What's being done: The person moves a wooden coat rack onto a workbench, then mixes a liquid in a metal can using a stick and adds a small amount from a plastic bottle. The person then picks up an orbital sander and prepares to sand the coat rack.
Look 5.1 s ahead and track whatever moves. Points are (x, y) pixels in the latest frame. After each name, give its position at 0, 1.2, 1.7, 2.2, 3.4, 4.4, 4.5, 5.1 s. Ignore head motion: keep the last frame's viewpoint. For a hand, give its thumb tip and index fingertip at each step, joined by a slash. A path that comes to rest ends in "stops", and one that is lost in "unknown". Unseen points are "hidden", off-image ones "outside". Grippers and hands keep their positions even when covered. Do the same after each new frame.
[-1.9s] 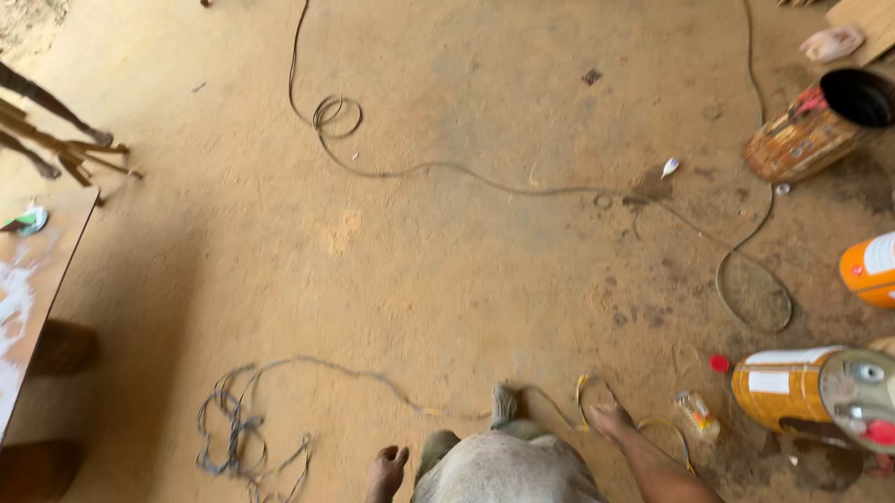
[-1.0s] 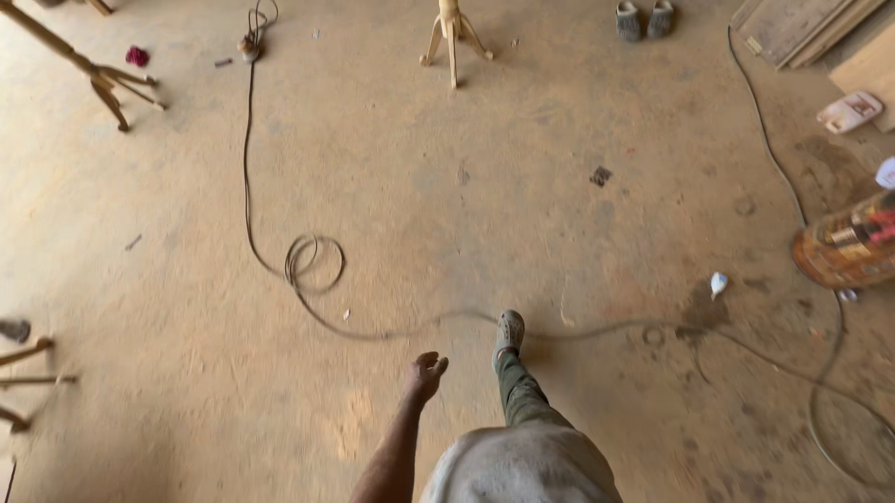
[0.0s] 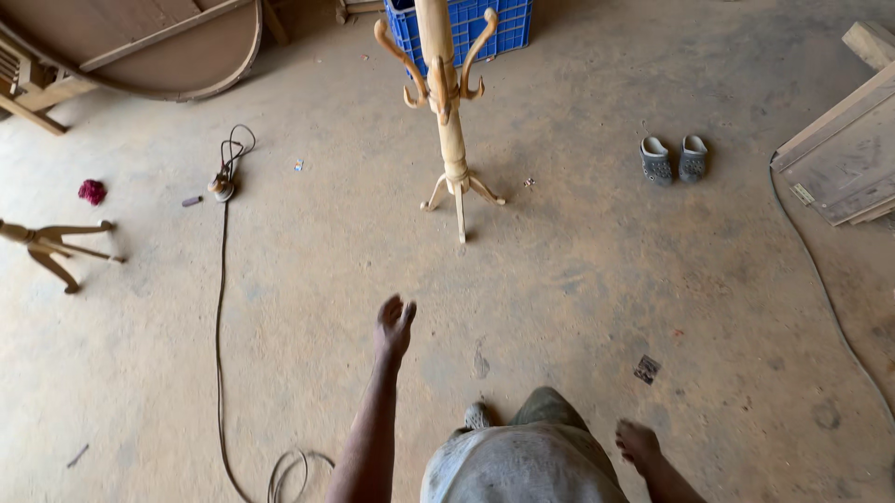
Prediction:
wooden coat rack: (442, 81) (430, 140) (393, 203) (420, 270) (326, 252) outside outside outside
left hand: (415, 304)/(396, 295) (438, 43)/(406, 41) (365, 110)/(333, 106) (395, 116)/(355, 113) (267, 380)/(236, 407) outside outside outside
right hand: (613, 416)/(614, 414) (540, 112)/(536, 115) (457, 128)/(455, 138) (407, 156)/(405, 180) (276, 131)/(266, 153) outside outside outside

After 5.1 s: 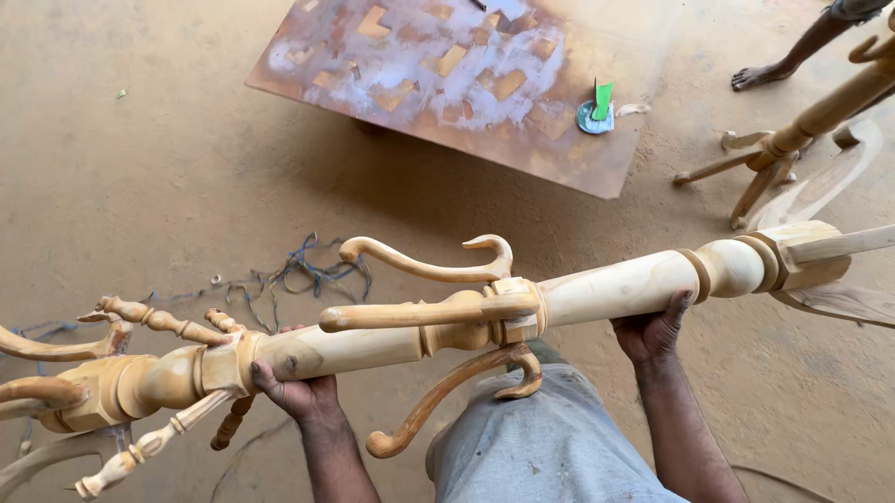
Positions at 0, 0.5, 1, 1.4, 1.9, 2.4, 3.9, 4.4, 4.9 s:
wooden coat rack: (468, 319) (416, 146) (377, 81) (386, 62) (393, 50) (388, 65) (414, 48) (434, 18) (450, 13)
small folded piece of sandpaper: (478, 4) (478, 4) (478, 4) (478, 4) (478, 4) (478, 4) (491, 32) (525, 70) (541, 74)
left hand: (256, 359)/(276, 329) (249, 143)/(262, 144) (260, 52)/(273, 66) (291, 31)/(302, 53) (319, 22)/(323, 40) (318, 39)/(323, 62) (492, 41)/(496, 44) (510, 90)/(528, 87) (522, 92)/(537, 85)
right hand: (688, 292)/(646, 263) (578, 128)/(556, 136) (507, 69)/(499, 96) (494, 46)/(487, 80) (488, 33)/(484, 67) (480, 49)/(474, 81) (603, 140)/(616, 150) (591, 126)/(602, 132) (592, 115)/(600, 127)

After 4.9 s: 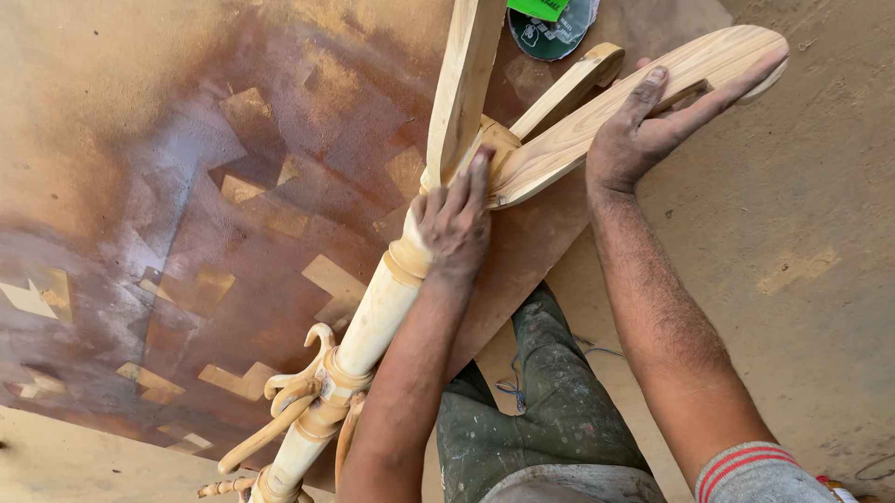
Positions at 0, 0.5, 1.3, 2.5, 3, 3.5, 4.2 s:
wooden coat rack: (340, 380) (336, 389) (340, 386) (337, 393) (347, 401) stops
small folded piece of sandpaper: (484, 152) (502, 117) (505, 165) (444, 231) (509, 197) (475, 252) (478, 204)
left hand: (469, 177)/(477, 149) (470, 174)/(483, 137) (490, 182)/(504, 154) (456, 222)/(453, 206) (496, 209)/(506, 181) (466, 256)/(485, 218) (477, 217)/(474, 199)
right hand: (683, 52)/(796, 60) (682, 52)/(782, 53) (685, 50)/(782, 28) (686, 64)/(745, 36) (695, 66)/(757, 36) (681, 82)/(736, 51) (694, 84)/(737, 52)

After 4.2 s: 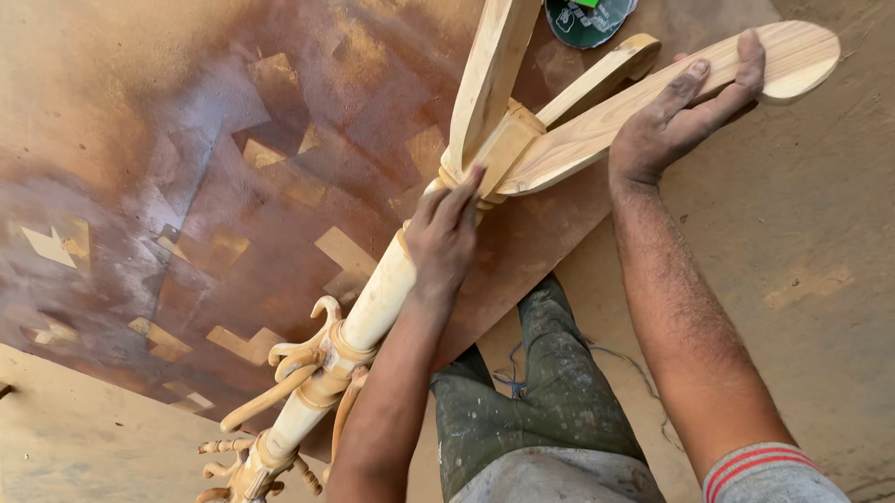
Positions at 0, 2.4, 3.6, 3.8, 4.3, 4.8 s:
wooden coat rack: (336, 363) (367, 320) (362, 202) (359, 184) (340, 117) (342, 62)
small folded piece of sandpaper: (475, 170) hidden hidden hidden hidden outside
left hand: (474, 188)/(473, 169) (316, 389)/(309, 383) (471, 466)/(477, 455) (533, 469)/(539, 462) (533, 488)/(541, 476) outside

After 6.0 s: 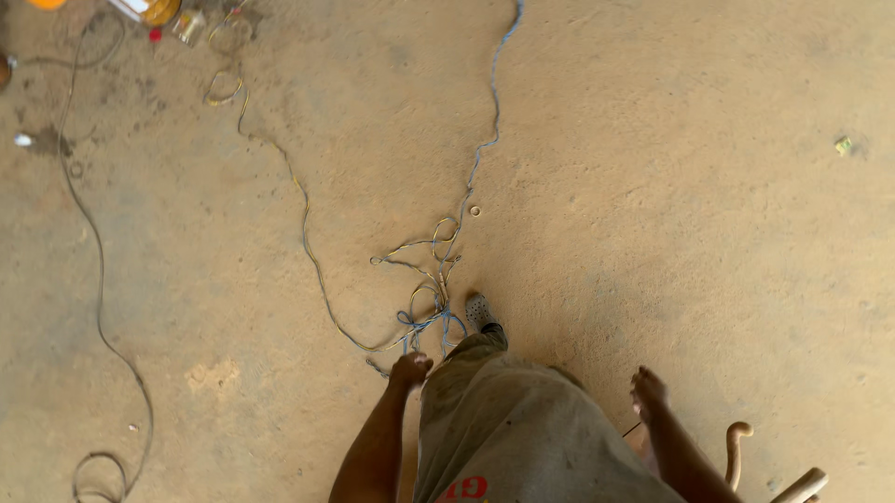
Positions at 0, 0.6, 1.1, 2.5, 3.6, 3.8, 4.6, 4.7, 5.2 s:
small folded piece of sandpaper: hidden hidden (513, 153) hidden (570, 77) (581, 50) outside outside outside
tangled blue and yellow electrical cord: (427, 310) (427, 310) (427, 310) (427, 297) (359, 118) (371, 90) outside outside outside
left hand: (436, 356)/(427, 352) (432, 329)/(428, 336) (476, 348)/(477, 356) (422, 291)/(436, 296) (343, 102)/(348, 110) (358, 75)/(365, 86) outside outside outside
right hand: (629, 368)/(634, 357) (600, 231)/(598, 224) (509, 166)/(504, 162) (527, 224)/(512, 217) (563, 77)/(566, 75) (573, 48)/(575, 47) outside outside outside

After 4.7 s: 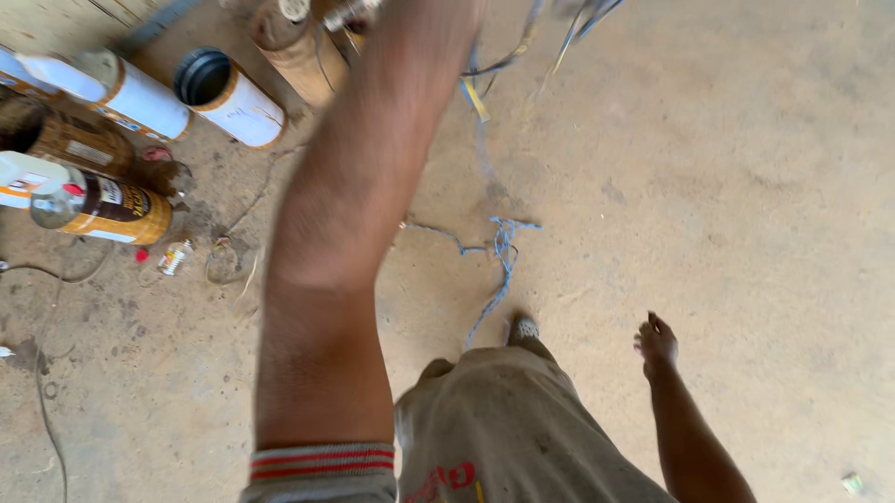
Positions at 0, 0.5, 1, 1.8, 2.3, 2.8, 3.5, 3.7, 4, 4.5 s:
small folded piece of sandpaper: (653, 321) (598, 381) (562, 399) (550, 356) (507, 166) hidden hidden hidden hidden hidden
tangled blue and yellow electrical cord: (510, 28) (471, 73) (401, 257) (472, 62) (518, 117) stops
left hand: outside/(502, 3) (476, 62)/(470, 75) (427, 256)/(419, 260) (468, 152)/(455, 156) (331, 294)/(327, 304) (347, 266)/(354, 271) (235, 174)/(238, 183) (208, 189)/(216, 199) (180, 185)/(186, 194) (59, 150)/(63, 156)
right hand: (639, 311)/(643, 304) (587, 374)/(595, 368) (551, 391)/(565, 387) (540, 342)/(541, 344) (493, 157)/(495, 169) (415, 86)/(433, 78) (318, 76)/(326, 81) (258, 45)/(264, 51) (211, 51)/(218, 57) (172, 55)/(185, 61)

